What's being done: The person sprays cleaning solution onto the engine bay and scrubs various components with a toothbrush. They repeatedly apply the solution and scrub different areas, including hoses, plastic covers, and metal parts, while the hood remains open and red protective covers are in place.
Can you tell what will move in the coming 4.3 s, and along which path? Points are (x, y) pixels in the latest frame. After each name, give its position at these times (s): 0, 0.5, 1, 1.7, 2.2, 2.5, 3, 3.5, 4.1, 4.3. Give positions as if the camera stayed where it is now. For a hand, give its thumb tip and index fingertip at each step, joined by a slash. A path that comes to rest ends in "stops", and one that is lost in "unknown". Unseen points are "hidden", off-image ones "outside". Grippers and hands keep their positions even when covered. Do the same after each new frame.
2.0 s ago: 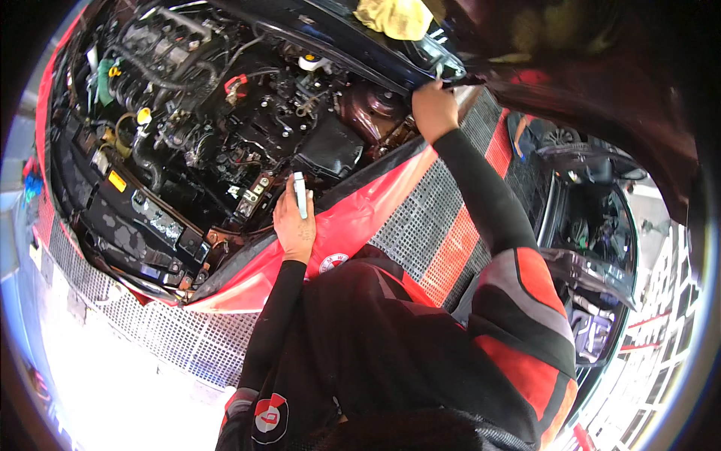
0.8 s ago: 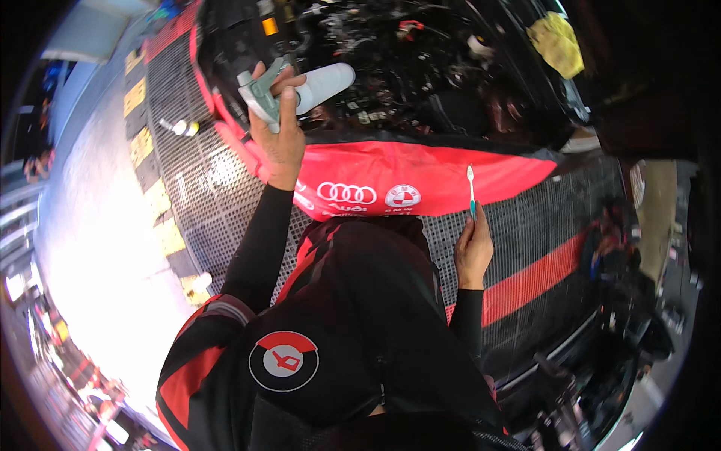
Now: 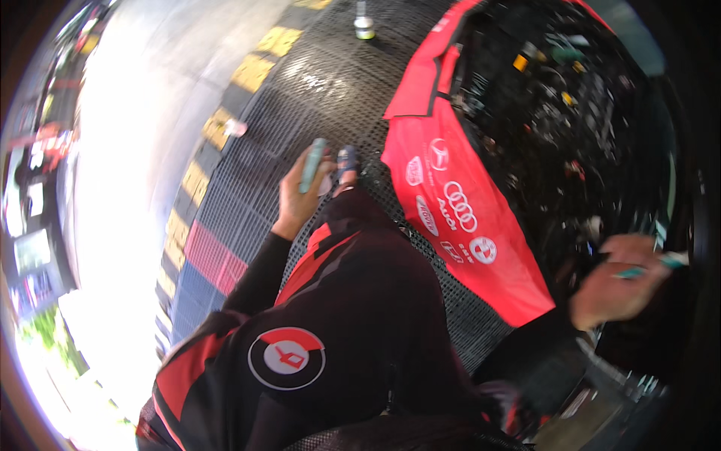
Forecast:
white spray bottle with grey trigger: (318, 171) (272, 84) (289, 17) outside outside outside outside outside outside outside
teal and white toothbrush: (646, 268) hidden hidden hidden hidden (502, 61) (474, 51) (469, 54) (453, 73) (451, 75)
left hand: (325, 166)/(320, 147) (274, 74)/(278, 63) (289, 10)/(291, 2) outside outside outside (549, 11)/(547, 18) outside (531, 8)/(526, 12) (533, 14)/(529, 18)

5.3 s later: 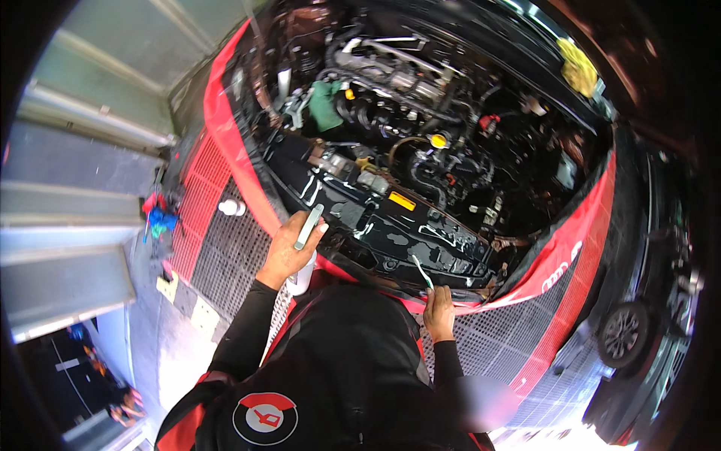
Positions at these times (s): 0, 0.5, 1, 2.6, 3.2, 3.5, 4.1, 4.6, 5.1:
white spray bottle with grey trigger: (302, 257) (269, 278) (243, 241) (194, 258) (195, 160) (208, 158) (211, 165) (278, 192) (285, 196)
teal and white toothbrush: (425, 275) (408, 259) (400, 243) (345, 217) (279, 220) (281, 288) (272, 332) (388, 299) (360, 259)
left hand: (325, 228)/(319, 221) (281, 273)/(270, 260) (251, 238)/(244, 222) (184, 246)/(183, 242) (196, 140)/(214, 135) (213, 129)/(239, 130) (223, 140)/(243, 134) (325, 174)/(324, 167) (326, 176)/(324, 171)
right hand: (430, 291)/(432, 291) (419, 270)/(418, 264) (400, 258)/(406, 257) (344, 232)/(354, 229) (272, 235)/(282, 237) (266, 291)/(268, 292) (265, 330)/(262, 334) (373, 307)/(374, 310) (357, 271)/(362, 273)

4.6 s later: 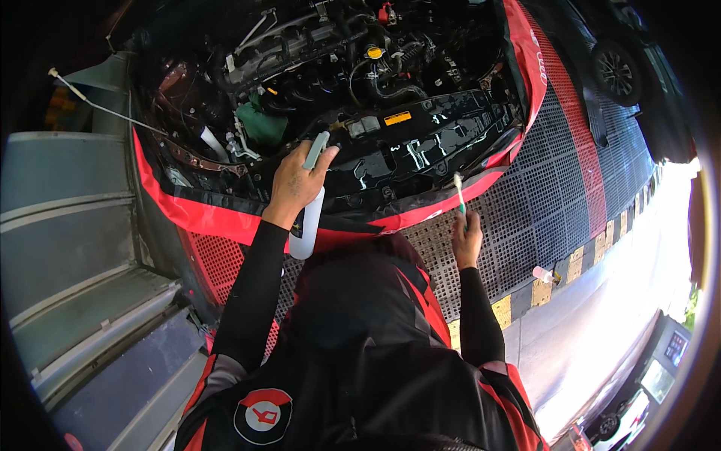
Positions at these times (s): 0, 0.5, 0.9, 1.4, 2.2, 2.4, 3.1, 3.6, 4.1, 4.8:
white spray bottle with grey trigger: (309, 205) (315, 205) (300, 199) (292, 196) (301, 187) (302, 187) (299, 216) (302, 211) stops
teal and white toothbrush: (461, 200) (413, 193) stops
left hand: (331, 150)/(321, 150) (330, 154)/(321, 157) (302, 143)/(292, 153) (286, 136)/(278, 150) (303, 127)/(293, 143) (306, 125)/(296, 140) (308, 174)/(299, 175) (314, 165)/(304, 168) (312, 165)/(302, 168) (318, 162)/(308, 161)
right hand: (458, 216)/(460, 218) (421, 203)/(426, 201) stops

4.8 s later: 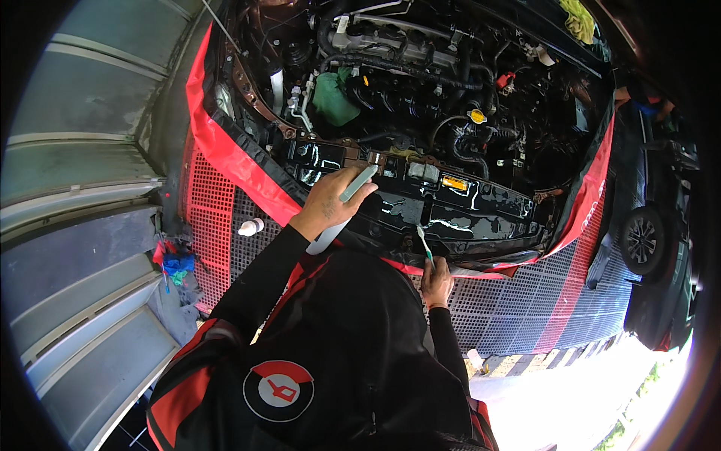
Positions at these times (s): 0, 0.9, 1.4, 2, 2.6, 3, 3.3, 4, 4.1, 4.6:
white spray bottle with grey trigger: (337, 218) (336, 218) (336, 215) (335, 215) (344, 212) (356, 205) (372, 190) (390, 174) (390, 168) (399, 156)
left hand: (374, 187)/(364, 177) (374, 187)/(366, 172) (372, 184)/(363, 173) (370, 184)/(362, 172) (381, 179)/(373, 169) (396, 171)/(381, 165) (412, 159)/(397, 153) (435, 139)/(417, 132) (435, 131)/(415, 128) (442, 119)/(421, 117)

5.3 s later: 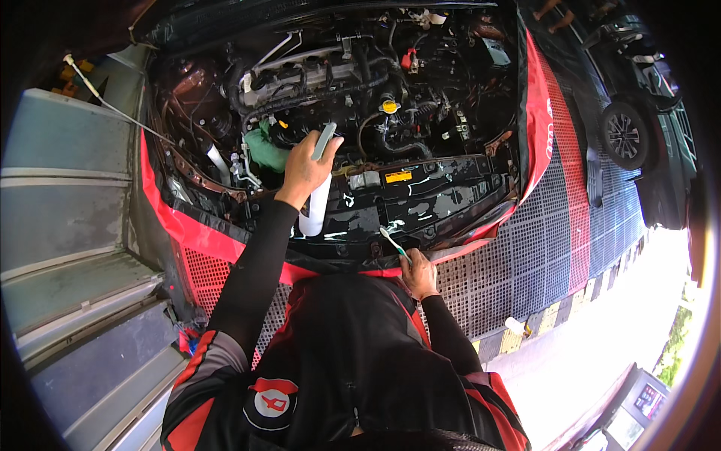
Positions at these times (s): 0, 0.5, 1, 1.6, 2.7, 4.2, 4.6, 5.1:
white spray bottle with grey trigger: (318, 189) (335, 244) (339, 236) (391, 237) (412, 187) (413, 224) (414, 226) (412, 233)
teal and white toothbrush: (397, 246) (347, 198) (308, 201) (293, 206) (246, 242) (261, 252) (265, 245) (325, 202)
left hand: (340, 142)/(325, 146) (352, 240)/(354, 211) (350, 228)/(321, 182) (346, 249)/(301, 192) (269, 256)/(253, 234) (279, 266)/(270, 247) (280, 256)/(275, 241) (321, 217)/(330, 207)
right hand: (402, 256)/(408, 257) (365, 218)/(369, 201) (339, 255)/(353, 203) (384, 211)/(389, 193) (411, 125)/(417, 139) (417, 168)/(421, 176) (420, 173)/(425, 182) (415, 177)/(423, 190)

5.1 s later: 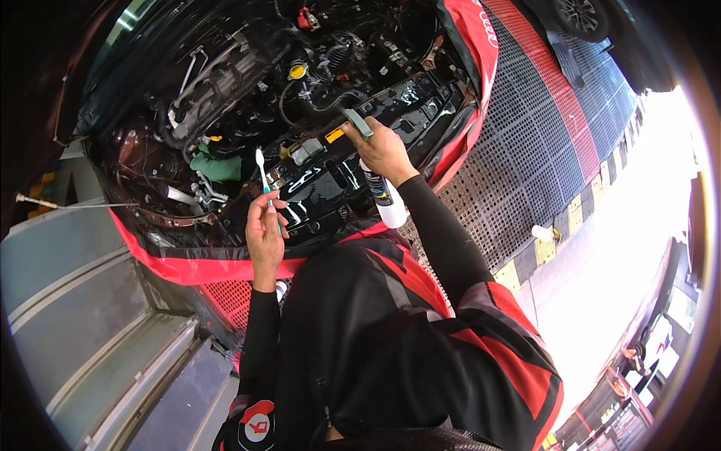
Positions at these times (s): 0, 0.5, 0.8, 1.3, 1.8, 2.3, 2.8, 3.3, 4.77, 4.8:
white spray bottle with grey trigger: (380, 182) (404, 150) (405, 163) (370, 196) (289, 319) (300, 322) (304, 324) (296, 325) hidden hidden
teal and white toothbrush: (268, 192) (285, 203) (278, 202) (266, 252) (267, 347) (297, 333) (298, 343) (305, 355) (285, 302) (278, 303)
spray bottle with yellow liquid: hidden hidden hidden hidden hidden hidden (408, 281) (408, 281) (327, 281) (324, 281)
left hand: (270, 207)/(275, 194) (287, 220)/(287, 204) (282, 218)/(271, 197) (276, 261)/(282, 255) (272, 344)/(275, 342) (301, 326)/(306, 331) (297, 335)/(302, 334) (315, 355)/(313, 359) (311, 349)/(289, 306) (303, 346)/(279, 302)
right hand: (344, 127)/(364, 135) (383, 88)/(398, 104) (389, 106)/(396, 115) (316, 203)/(313, 177) (291, 341)/(256, 326) (355, 328)/(346, 309) (366, 338)/(367, 328) (420, 301)/(437, 292) (280, 319)/(274, 312) (273, 316)/(266, 310)

